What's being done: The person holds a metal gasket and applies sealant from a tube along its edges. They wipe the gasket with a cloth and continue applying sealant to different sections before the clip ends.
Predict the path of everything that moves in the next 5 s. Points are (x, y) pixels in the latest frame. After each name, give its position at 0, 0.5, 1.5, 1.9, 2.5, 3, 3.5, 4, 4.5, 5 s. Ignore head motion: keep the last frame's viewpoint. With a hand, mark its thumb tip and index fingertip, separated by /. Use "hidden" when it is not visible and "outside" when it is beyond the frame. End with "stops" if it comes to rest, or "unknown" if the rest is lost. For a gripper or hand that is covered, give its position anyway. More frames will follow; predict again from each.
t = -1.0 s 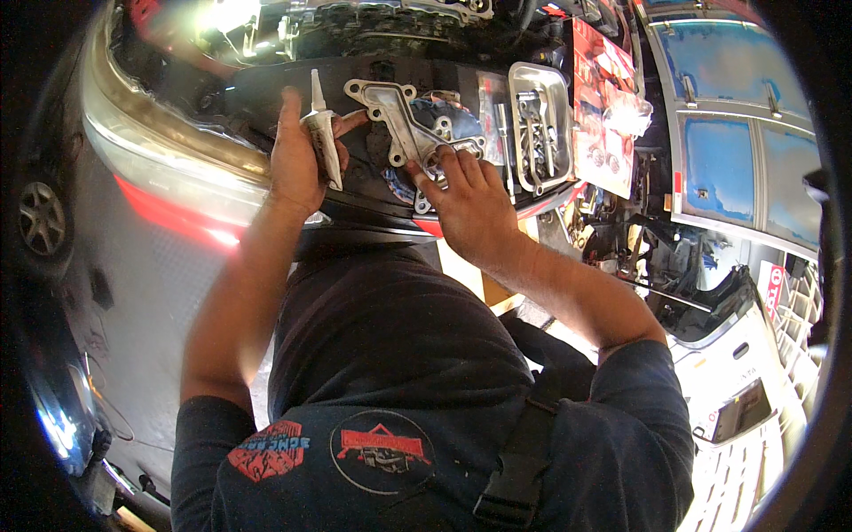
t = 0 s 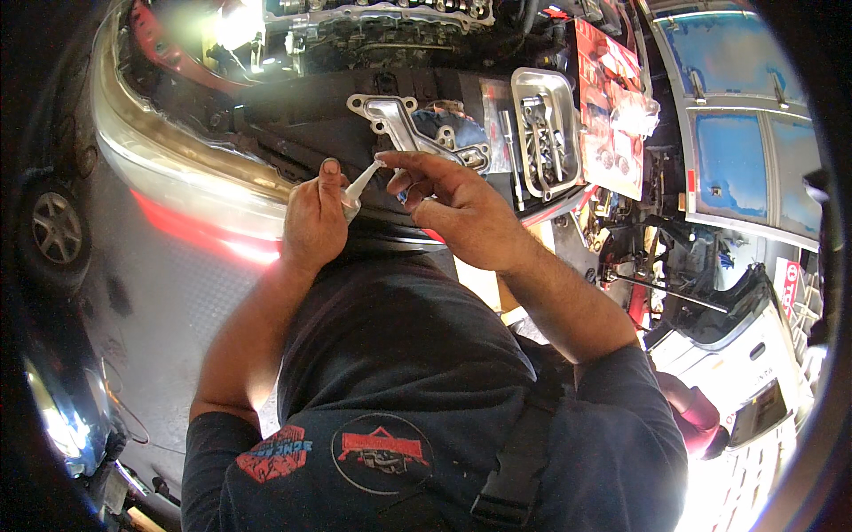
sealant tube with white nozzle: (349, 202) (320, 129) (311, 131) (310, 133) (310, 134) (308, 135) (307, 135) (306, 136) (328, 184) (314, 142)
left hand: (330, 161)/(344, 195) (284, 86)/(330, 103) (279, 87)/(321, 110) (280, 90)/(321, 115) (282, 92)/(318, 120) (280, 93)/(318, 119) (278, 93)/(317, 119) (272, 102)/(318, 124) (311, 138)/(327, 170) (274, 107)/(333, 127)
right hand: (417, 215)/(383, 162) (397, 139)/(377, 98) (405, 144)/(386, 115) (405, 127)/(382, 102) (420, 124)/(387, 96) (421, 131)/(388, 97) (385, 153)/(364, 108) (390, 162)/(368, 113) (379, 178)/(350, 120) (396, 165)/(397, 108)

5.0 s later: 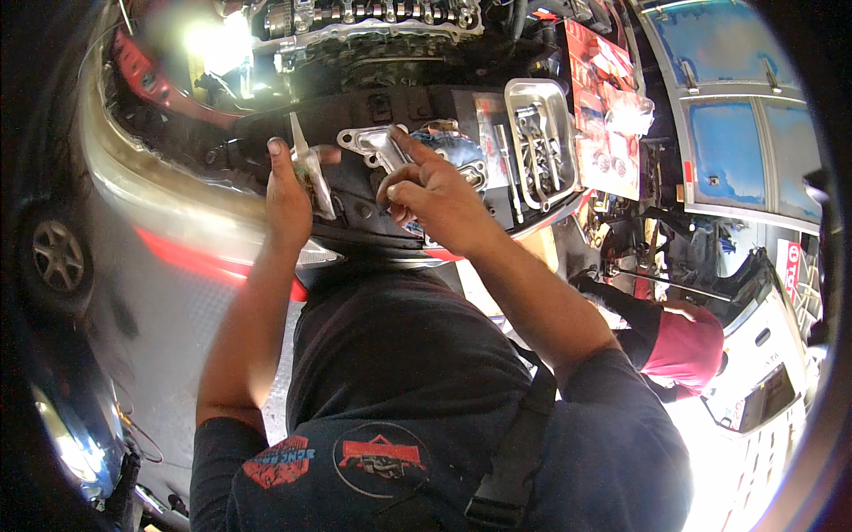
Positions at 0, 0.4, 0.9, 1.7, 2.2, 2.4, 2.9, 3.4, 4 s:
sealant tube with white nozzle: (311, 173) (304, 170) (299, 176) (294, 175) (342, 222) (349, 227) (342, 209) (352, 208) (352, 207)
left hand: (268, 141)/(329, 154) (268, 136)/(322, 149) (264, 141)/(311, 149) (258, 146)/(311, 165) (320, 176)/(336, 212) (325, 186)/(339, 216) (368, 191)/(356, 190) (374, 194)/(357, 189) (376, 193)/(358, 190)
right hand: (395, 195)/(391, 134) (365, 196)/(399, 125) (372, 205)/(411, 131) (379, 201)/(358, 164) (407, 218)/(373, 176) (418, 224)/(381, 186) (424, 148)/(387, 126) (424, 153)/(390, 132) (430, 144)/(384, 128)

